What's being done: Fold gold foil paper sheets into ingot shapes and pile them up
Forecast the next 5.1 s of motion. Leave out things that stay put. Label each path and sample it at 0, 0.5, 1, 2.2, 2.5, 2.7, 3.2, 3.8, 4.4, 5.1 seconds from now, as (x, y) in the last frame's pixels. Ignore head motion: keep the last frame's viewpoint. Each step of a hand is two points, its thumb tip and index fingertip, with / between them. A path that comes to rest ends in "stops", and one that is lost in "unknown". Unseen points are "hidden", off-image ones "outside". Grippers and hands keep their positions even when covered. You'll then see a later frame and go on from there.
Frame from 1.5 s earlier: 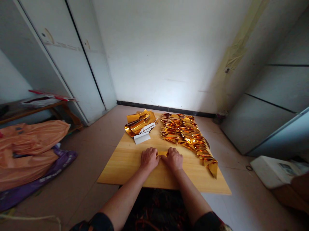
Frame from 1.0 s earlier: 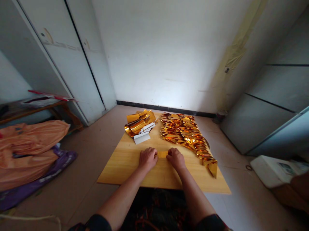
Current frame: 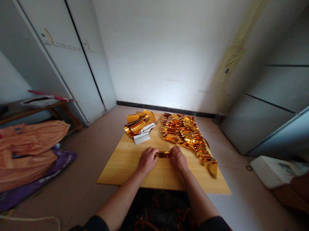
left hand: (156, 156)/(158, 152) (156, 160)/(158, 161) (158, 160)/(160, 159) (156, 154)/(159, 153) (157, 154)/(158, 153) (156, 154)/(157, 155) (156, 156)/(157, 156) (159, 156)/(160, 159) (159, 162)/(162, 161) (159, 162)/(163, 160)
right hand: (173, 154)/(170, 153) (173, 159)/(169, 159) (171, 159)/(168, 157) (169, 155)/(167, 154) (170, 156)/(168, 155) (170, 156)/(168, 156) (170, 156)/(167, 158) (169, 157)/(168, 159) (166, 157)/(170, 156) (175, 157)/(171, 156)

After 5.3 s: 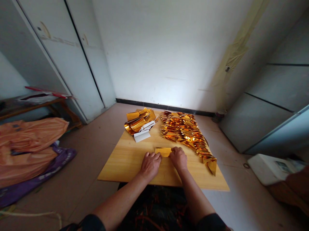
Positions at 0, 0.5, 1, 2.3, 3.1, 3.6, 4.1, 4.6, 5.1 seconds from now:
left hand: (159, 160)/(163, 158) (157, 161)/(163, 158) (160, 156)/(162, 156) (158, 160)/(161, 160) (156, 165)/(160, 163) (153, 165)/(154, 166) (162, 165)/(165, 162) (165, 168)/(166, 160) (165, 169)/(166, 160)
right hand: (173, 153)/(172, 151) (171, 153)/(172, 147) (171, 155)/(169, 154) (170, 154)/(167, 151) (166, 159)/(166, 160) (168, 166)/(165, 163) (166, 167)/(165, 164) (172, 154)/(169, 149) (169, 153)/(166, 150)

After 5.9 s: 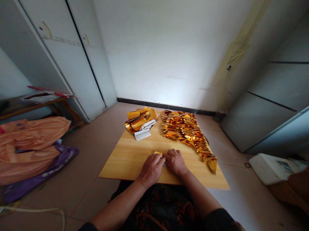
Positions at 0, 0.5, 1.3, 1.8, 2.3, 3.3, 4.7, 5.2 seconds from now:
left hand: (160, 165)/(166, 160) (162, 167)/(163, 161) (162, 167)/(163, 159) (162, 168)/(163, 158) stops
right hand: (166, 158)/(163, 157) (170, 161)/(168, 159) (166, 159)/(163, 155) (174, 159)/(171, 155) (172, 157)/(171, 153) (173, 156)/(170, 152) (166, 152)/(169, 151) (169, 149)/(171, 151)

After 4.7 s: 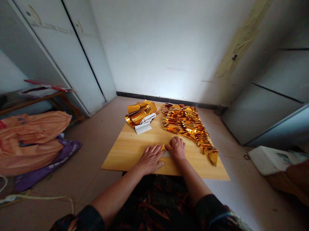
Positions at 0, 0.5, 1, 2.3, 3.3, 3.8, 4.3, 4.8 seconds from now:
left hand: (163, 163)/(166, 150) (163, 163)/(166, 150) (163, 163)/(166, 150) (163, 155)/(165, 153) (161, 154)/(163, 155) (161, 157)/(163, 157) stops
right hand: (167, 145)/(170, 144) (170, 142)/(172, 144) (171, 144)/(173, 143) (168, 154)/(166, 151) (168, 151)/(168, 153) (168, 151)/(168, 152) (169, 152)/(168, 151) (173, 150)/(168, 149)

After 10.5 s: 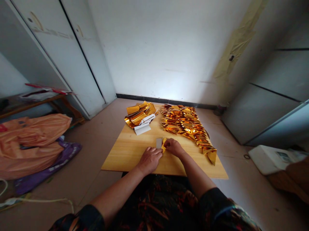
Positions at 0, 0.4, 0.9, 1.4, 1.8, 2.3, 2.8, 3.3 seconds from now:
left hand: (159, 157)/(163, 156) (162, 156)/(163, 156) (157, 150)/(157, 152) (157, 153)/(158, 152) (158, 152)/(158, 153) (160, 153)/(160, 153) (161, 153)/(160, 152) (159, 151)/(160, 153)
right hand: (168, 147)/(165, 147) (168, 147)/(165, 145) (166, 151)/(166, 152) (164, 160)/(164, 158) (166, 155)/(164, 153) (166, 153)/(167, 155) (165, 152)/(167, 154) (167, 154)/(166, 152)

